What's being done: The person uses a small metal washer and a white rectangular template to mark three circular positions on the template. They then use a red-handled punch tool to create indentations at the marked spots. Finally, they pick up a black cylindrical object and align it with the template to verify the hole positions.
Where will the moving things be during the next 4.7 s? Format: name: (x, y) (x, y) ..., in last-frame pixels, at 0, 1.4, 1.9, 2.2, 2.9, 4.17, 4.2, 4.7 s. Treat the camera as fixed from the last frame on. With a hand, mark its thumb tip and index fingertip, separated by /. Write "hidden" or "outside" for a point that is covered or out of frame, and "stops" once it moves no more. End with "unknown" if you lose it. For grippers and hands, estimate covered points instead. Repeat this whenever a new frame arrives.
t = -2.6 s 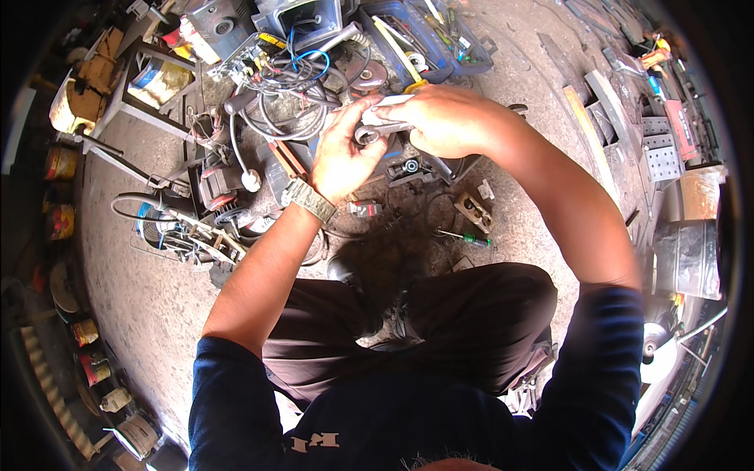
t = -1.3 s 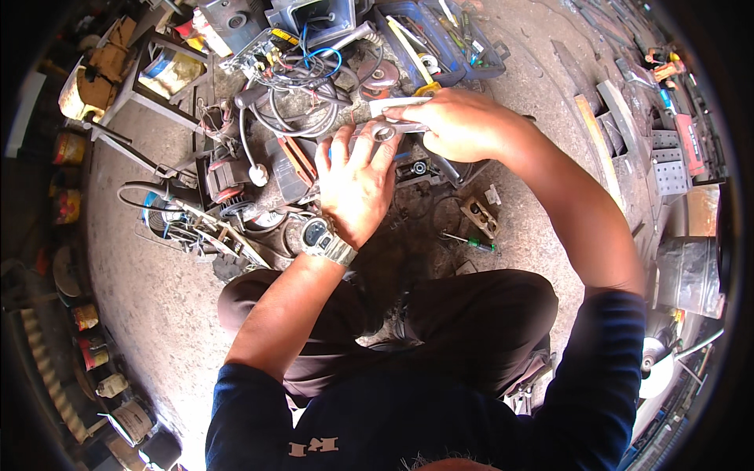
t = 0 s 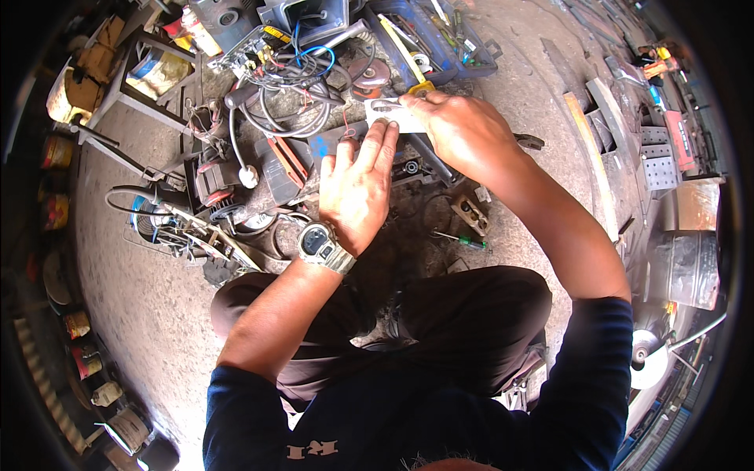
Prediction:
steel combination wrench: (398, 106) (393, 89) (400, 82) (400, 106) (401, 107) (400, 88) (398, 90) (399, 105)
right hand: (430, 116)/(412, 102) (428, 106)/(402, 88) (431, 110)/(406, 91) (432, 118)/(408, 99) (432, 114)/(405, 92) stops

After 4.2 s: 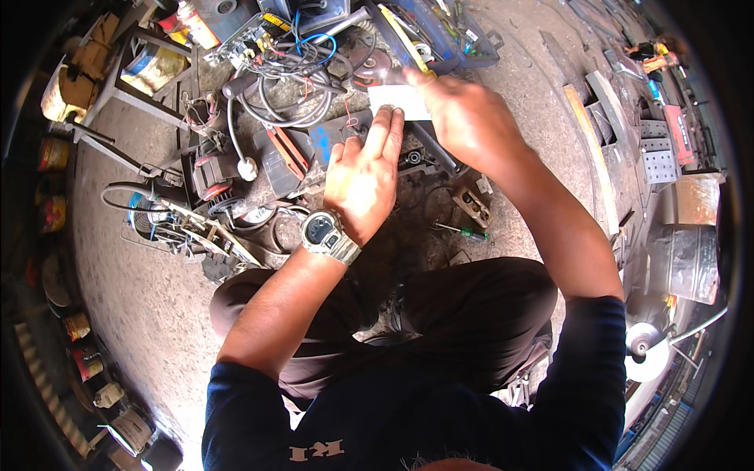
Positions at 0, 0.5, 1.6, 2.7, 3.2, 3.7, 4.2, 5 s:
steel combination wrench: (401, 75) (402, 90) (414, 84) (413, 113) (409, 112) (412, 114) (410, 115) (417, 66)
right hand: (432, 96)/(408, 73) (431, 98)/(408, 79) (425, 102)/(415, 96) (429, 128)/(405, 99) (416, 120)/(405, 100) (417, 125)/(408, 103) (418, 126)/(408, 102) (452, 95)/(424, 62)

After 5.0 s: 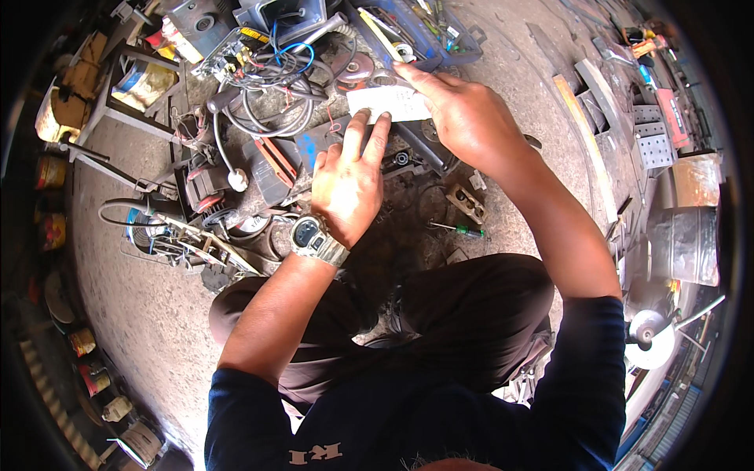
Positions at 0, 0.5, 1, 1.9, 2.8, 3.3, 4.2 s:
steel combination wrench: (395, 71) (390, 95) (387, 85) (390, 95) (388, 80) (392, 95) (392, 91)
right hand: (431, 97)/(401, 66) (425, 109)/(391, 76) (426, 102)/(391, 71) (429, 109)/(390, 81) (427, 103)/(392, 77) (426, 104)/(394, 75) (431, 110)/(396, 82)

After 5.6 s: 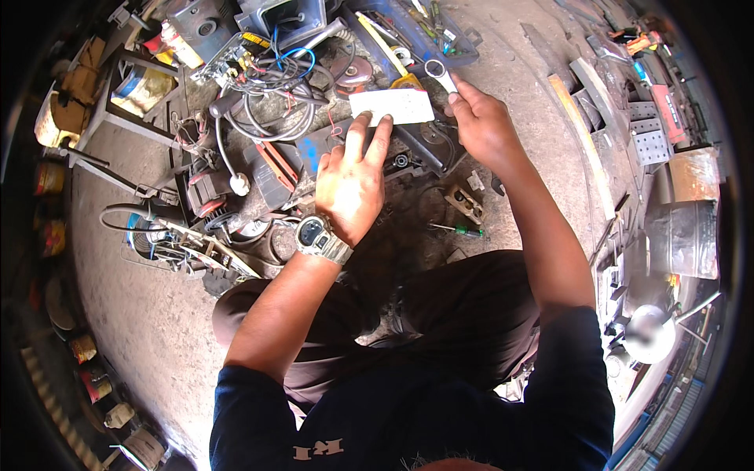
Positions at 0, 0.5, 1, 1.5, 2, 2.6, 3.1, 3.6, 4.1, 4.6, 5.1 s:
steel combination wrench: (449, 86) (399, 108) (392, 111) (391, 108) (460, 91) (450, 130) (440, 129) (453, 125) (522, 117) (566, 245) (483, 276)
white rectangular paper template: (391, 107) (390, 109) (389, 106) (391, 106) (394, 106) (394, 104) (393, 104) (400, 91) (440, 76) (463, 222) (402, 276)
left hand: (368, 171)/(387, 117) (367, 171)/(386, 117) (364, 172)/(387, 118) (363, 171)/(387, 118) (362, 171)/(387, 117) (353, 147)/(331, 106) (357, 122)/(354, 110) (347, 104)/(355, 94) (315, 87)/(325, 55) (354, 251)/(362, 223) (341, 301)/(329, 302)
right hand: (450, 98)/(449, 80) (424, 119)/(409, 100) (428, 123)/(402, 103) (427, 120)/(399, 99) (438, 93)/(441, 86) (420, 106)/(415, 98) (413, 104)/(407, 101) (423, 95)/(416, 88) (472, 88)/(468, 70) (527, 217)/(522, 196) (416, 279)/(412, 264)

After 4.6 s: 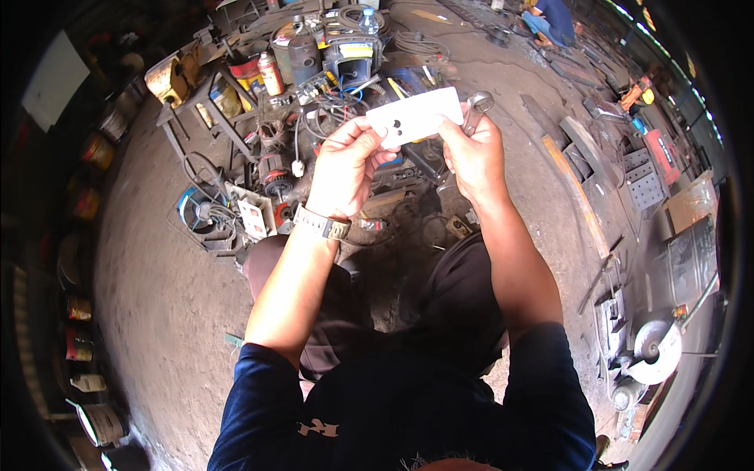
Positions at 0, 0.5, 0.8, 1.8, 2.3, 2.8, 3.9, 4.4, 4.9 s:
steel combination wrench: (467, 130) (433, 155) (425, 164) (404, 173) (398, 178) (391, 196) (399, 194) stops
white rectangular paper template: (415, 118) (393, 146) (391, 153) (376, 165) (371, 173) (353, 168) (357, 178) stops
left hand: (374, 130)/(378, 121) (365, 158)/(359, 157) (368, 163)/(365, 158) (358, 189)/(358, 189) (343, 193)/(358, 182) (348, 196)/(354, 183) (348, 193)/(350, 187) (352, 194)/(351, 190) (361, 197)/(360, 191)
right hand: (438, 112)/(436, 109) (400, 148)/(398, 145) (394, 159)/(393, 154) (378, 169)/(377, 164) (373, 175)/(372, 173) (368, 184)/(367, 184) (374, 196)/(370, 190) (375, 193)/(374, 188) (378, 188)/(381, 189)

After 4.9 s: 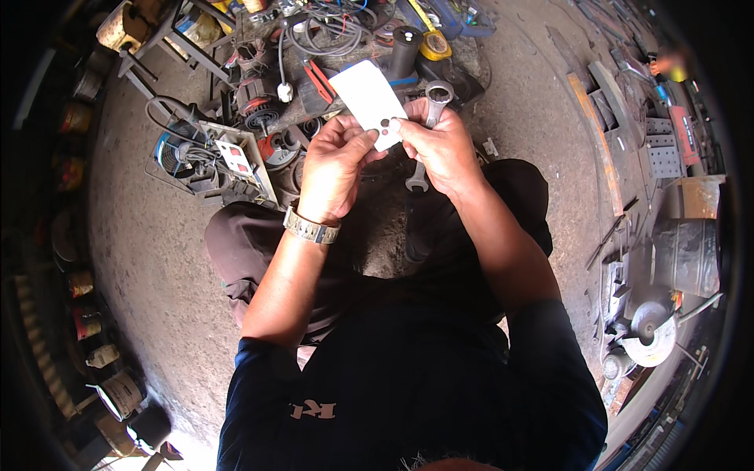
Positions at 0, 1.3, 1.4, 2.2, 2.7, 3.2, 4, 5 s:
steel combination wrench: (429, 130) (429, 138) (430, 140) (428, 143) (429, 140) (427, 137) (435, 140) (420, 146)
white rectangular paper template: (370, 105) (384, 113) (385, 114) (379, 123) (377, 121) (375, 117) (388, 115) (366, 123)
left hand: (370, 131)/(367, 123) (363, 133)/(372, 121) (363, 135)/(373, 123) (364, 137)/(379, 120) (365, 138)/(379, 119) (368, 136)/(379, 117) (353, 135)/(354, 139) (372, 137)/(376, 128)
right hand: (392, 121)/(396, 121) (394, 130)/(401, 132) (395, 131)/(401, 133) (396, 135)/(397, 141) (395, 130)/(398, 142) (393, 127)/(393, 140) (406, 126)/(399, 131) (390, 131)/(378, 132)

